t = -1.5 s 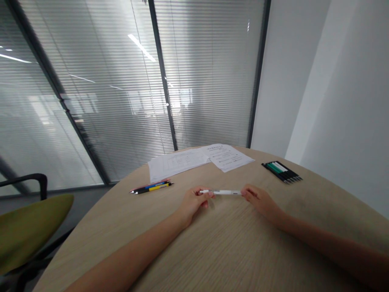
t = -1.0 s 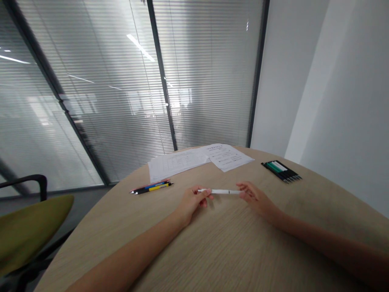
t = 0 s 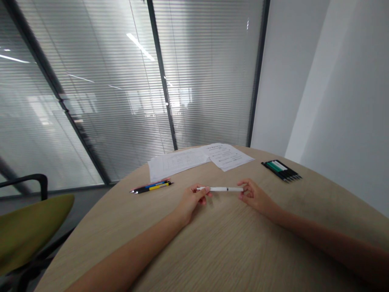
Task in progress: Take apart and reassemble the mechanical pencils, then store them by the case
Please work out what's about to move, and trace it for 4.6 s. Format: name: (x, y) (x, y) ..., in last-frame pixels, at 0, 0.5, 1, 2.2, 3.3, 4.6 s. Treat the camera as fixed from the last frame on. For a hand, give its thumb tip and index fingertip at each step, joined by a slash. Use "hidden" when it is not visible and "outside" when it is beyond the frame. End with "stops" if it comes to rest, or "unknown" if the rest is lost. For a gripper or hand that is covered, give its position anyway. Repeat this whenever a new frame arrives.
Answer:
right hand: (239, 195)/(238, 187) (242, 189)/(244, 196) (241, 188)/(242, 199) (242, 189)/(243, 198) (241, 190)/(242, 197) (239, 192)/(239, 193)

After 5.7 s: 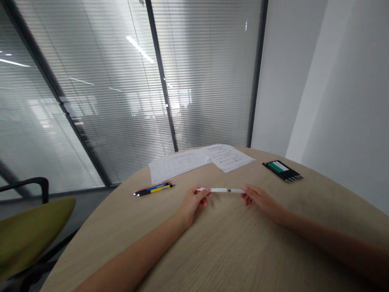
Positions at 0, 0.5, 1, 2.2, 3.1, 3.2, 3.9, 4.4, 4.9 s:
white pen rear barrel with clip: (210, 190) (207, 185) (204, 183) (205, 184) (208, 187) (205, 185) (210, 188) (211, 193) (214, 199)
white pen front barrel: (238, 191) (240, 185) (245, 179) (252, 180) stops
thin black ink refill: hidden (228, 184) (224, 179) (226, 182) (232, 191) (232, 190) (240, 188) stops
left hand: (210, 188)/(209, 192) (205, 184)/(203, 189) (201, 183)/(199, 186) (202, 184)/(200, 187) (205, 185)/(203, 188) (202, 184)/(201, 187) (209, 190)/(207, 189) (211, 190)/(210, 192) (214, 194)/(214, 199)
right hand: (243, 188)/(243, 198) (246, 185)/(245, 187) (252, 180)/(251, 184) (252, 180)/(251, 175) (246, 196)/(246, 198) (246, 196)/(247, 199) (247, 194)/(253, 199) stops

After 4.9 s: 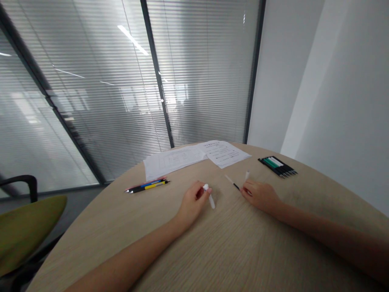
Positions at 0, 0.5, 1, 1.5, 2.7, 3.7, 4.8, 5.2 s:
white pen rear barrel with clip: (210, 195) (211, 195) (210, 193) (211, 186) (206, 186) (213, 194) (219, 201) (216, 197)
thin black ink refill: (234, 184) (234, 184) (236, 182) (232, 184) (230, 182) (230, 189) (230, 197) (227, 191)
left hand: (209, 190)/(209, 195) (213, 194)/(213, 196) (211, 192)/(210, 193) (210, 192)/(207, 190) (202, 193)/(205, 186) (209, 199)/(213, 195) (216, 206)/(219, 203) (216, 201)/(218, 198)
right hand: (242, 189)/(246, 193) (242, 190)/(248, 195) (243, 190)/(247, 194) (243, 189)/(245, 192) (243, 185)/(241, 186) (242, 189)/(240, 188) (240, 197)/(238, 197) (250, 182)/(247, 167)

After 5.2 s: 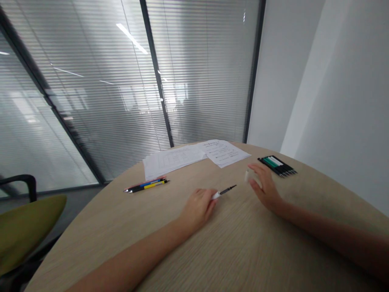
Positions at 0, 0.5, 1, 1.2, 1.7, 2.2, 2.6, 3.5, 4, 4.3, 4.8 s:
white pen rear barrel with clip: (216, 196) (210, 192) (214, 196) (214, 195) (215, 197) (217, 198) (218, 199) (220, 202) (217, 201) (217, 203) (219, 205)
white pen front barrel: (246, 176) (246, 176) (250, 168) (249, 174) (248, 179) (244, 187) (242, 191) (237, 200) (235, 202) (234, 205) (234, 207)
thin black ink refill: (226, 191) (216, 185) (226, 190) (225, 190) (227, 192) (227, 194) (227, 196) (226, 201) hidden hidden hidden
left hand: (215, 201)/(217, 198) (212, 196)/(215, 196) (214, 199)/(216, 197) (214, 199)/(216, 196) (214, 201)/(217, 197) (216, 202)/(218, 198) (217, 203)/(220, 201) (219, 206)/(221, 204) (218, 204)/(220, 202) (219, 206)/(221, 204) (220, 207)/(221, 205)
right hand: (249, 181)/(246, 167) (246, 177)/(244, 166) (251, 171)/(249, 165) (250, 177)/(249, 171) (249, 183)/(249, 177) (246, 191)/(243, 186) (244, 196)/(240, 190) (240, 204)/(238, 200) (239, 205)/(237, 203) (237, 208)/(235, 206) (237, 210)/(234, 209)

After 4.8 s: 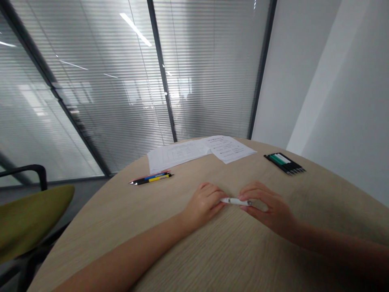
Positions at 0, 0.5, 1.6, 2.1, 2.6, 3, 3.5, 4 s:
white pen front barrel: (241, 202) (242, 202) (237, 194) stops
left hand: (225, 202)/(226, 200) (225, 203)/(226, 200) (218, 195)/(218, 197) (218, 196)/(218, 197) (220, 197)/(220, 198) (220, 196)/(219, 197) (221, 198)/(221, 198) (222, 198)/(222, 199)
right hand: (243, 205)/(241, 204) (243, 205)/(246, 204) (241, 197)/(238, 194) (241, 198)/(235, 191) (241, 197)/(239, 198) (241, 198)/(238, 196) (241, 199)/(236, 193) (240, 196)/(239, 199)

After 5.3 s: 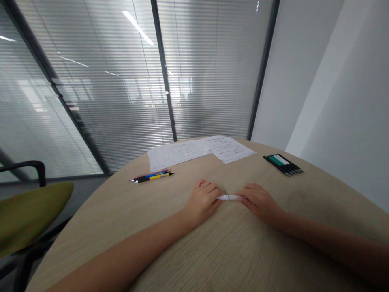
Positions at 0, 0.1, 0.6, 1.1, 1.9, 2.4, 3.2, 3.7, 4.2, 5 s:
white pen rear barrel with clip: (222, 197) (222, 197) (221, 198) (221, 197) (221, 198) (222, 201) (222, 200) (220, 196) (236, 176) (264, 160)
white pen front barrel: (235, 197) (235, 197) (236, 198) (237, 197) (237, 198) (233, 201) (238, 200) (234, 197) (256, 180) (275, 169)
right hand: (238, 198)/(235, 199) (238, 197)/(235, 199) (238, 199)/(237, 200) (237, 199)/(237, 199) (237, 201)/(235, 197) (238, 200)/(239, 205) (237, 202)/(237, 203) (238, 198)/(235, 199) (263, 181)/(257, 181) (280, 172)/(278, 173)

